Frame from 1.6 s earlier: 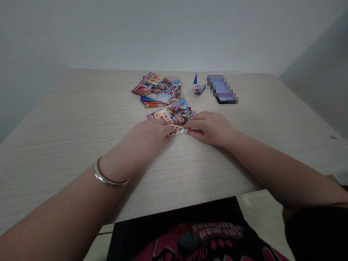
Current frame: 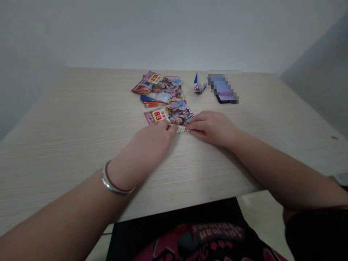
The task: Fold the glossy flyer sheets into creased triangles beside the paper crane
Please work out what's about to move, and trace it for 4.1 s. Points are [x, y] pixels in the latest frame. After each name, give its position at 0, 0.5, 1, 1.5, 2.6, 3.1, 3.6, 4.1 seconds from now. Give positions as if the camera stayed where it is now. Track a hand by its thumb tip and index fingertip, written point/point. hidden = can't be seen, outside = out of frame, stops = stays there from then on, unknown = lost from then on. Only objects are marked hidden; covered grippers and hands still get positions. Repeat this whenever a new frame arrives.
left hand: [167, 134]/[172, 130] [170, 140]/[177, 130] [173, 139]/[177, 129] [181, 142]/[184, 125] [180, 140]/[185, 126] [179, 140]/[187, 126] stops
right hand: [190, 131]/[187, 131] [188, 132]/[185, 133] [187, 132]/[184, 131] [189, 128]/[185, 129] [199, 128]/[192, 131] [201, 127]/[195, 130] [205, 128]/[199, 131] [202, 126]/[200, 129]

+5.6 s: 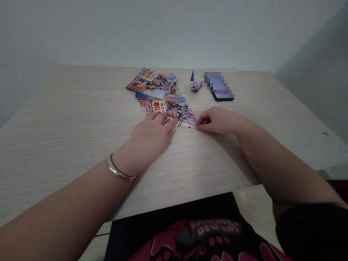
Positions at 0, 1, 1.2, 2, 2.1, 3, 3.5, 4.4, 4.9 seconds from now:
colorful glossy flyer sheet: [170, 112] [172, 110] [171, 111] [171, 111] [171, 111] [172, 110] [172, 111] [175, 110] [177, 112]
left hand: [173, 130]/[176, 119] [181, 142]/[182, 123] [182, 141]/[181, 122] [180, 140]/[180, 126] [181, 139]/[182, 125] [181, 135]/[184, 125] [181, 136]/[185, 124] [176, 135]/[180, 125] unknown
right hand: [198, 128]/[197, 131] [195, 124]/[189, 125] [194, 123]/[190, 125] [195, 123]/[191, 127] [196, 123]/[190, 126] [208, 121]/[203, 125] [200, 123]/[193, 126] [200, 125]/[201, 130] [202, 126]/[203, 130]

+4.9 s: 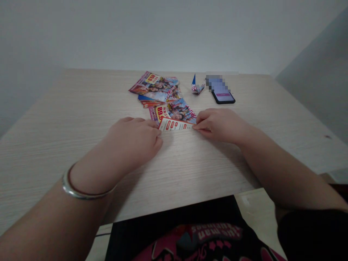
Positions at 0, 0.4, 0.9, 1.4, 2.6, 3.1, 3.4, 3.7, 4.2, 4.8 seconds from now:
colorful glossy flyer sheet: [174, 115] [172, 115] [171, 114] [174, 115] [173, 116] [173, 116] [173, 119] [171, 118] [176, 123] [185, 119]
right hand: [199, 130]/[200, 134] [197, 131]/[194, 132] [190, 129]/[184, 126] [185, 127]/[182, 127] [197, 124]/[195, 124] [200, 118]/[196, 117] [190, 122]/[188, 124] [183, 131]/[183, 136] [197, 125]/[204, 126] [210, 112]/[221, 114]

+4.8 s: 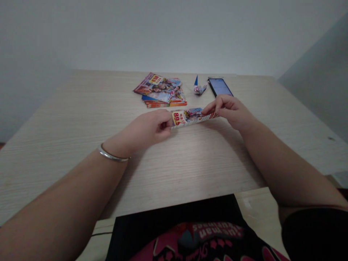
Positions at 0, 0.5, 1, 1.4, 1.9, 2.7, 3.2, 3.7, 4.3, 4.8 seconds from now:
colorful glossy flyer sheet: [186, 117] [185, 114] [184, 117] [183, 119] [185, 116] [186, 116] [195, 117] [199, 119] [198, 119] [195, 118]
left hand: [168, 129]/[165, 132] [169, 124]/[172, 122] [177, 129]/[176, 120] [172, 134]/[176, 119] [172, 129]/[179, 121] [172, 125]/[175, 126] [181, 139]/[185, 126] [180, 140]/[185, 123] [185, 150]/[186, 130] [188, 149]/[189, 130]
right hand: [209, 111]/[220, 112] [190, 136]/[187, 135] [192, 128]/[187, 117] [195, 132]/[186, 120] [202, 128]/[201, 132] [193, 132]/[195, 130] [200, 123]/[208, 129] [201, 118]/[205, 122] [200, 114]/[204, 113] [195, 123]/[195, 124]

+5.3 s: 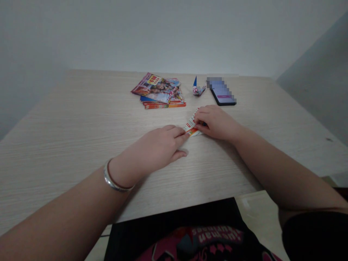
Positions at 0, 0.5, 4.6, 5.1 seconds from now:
left hand: [186, 152]/[189, 138] [184, 153]/[185, 139] [180, 141]/[183, 134] [186, 154]/[186, 141]
right hand: [195, 126]/[196, 127] [195, 126]/[195, 127] [192, 128]/[193, 129] [193, 115]/[193, 107]

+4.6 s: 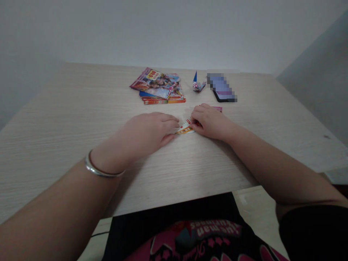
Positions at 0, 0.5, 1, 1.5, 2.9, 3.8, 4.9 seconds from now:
colorful glossy flyer sheet: [194, 120] [192, 111] stops
left hand: [177, 137]/[180, 129] [183, 150]/[184, 136] [187, 152]/[189, 130] [189, 151]/[190, 130] [186, 147]/[190, 131] [181, 154]/[187, 133] [175, 132]/[178, 127]
right hand: [190, 123]/[191, 125] [191, 111]/[191, 102] [197, 111]/[194, 104] [197, 113]/[197, 114] [204, 117]/[214, 113] [194, 120]/[194, 119] [196, 127]/[190, 123]

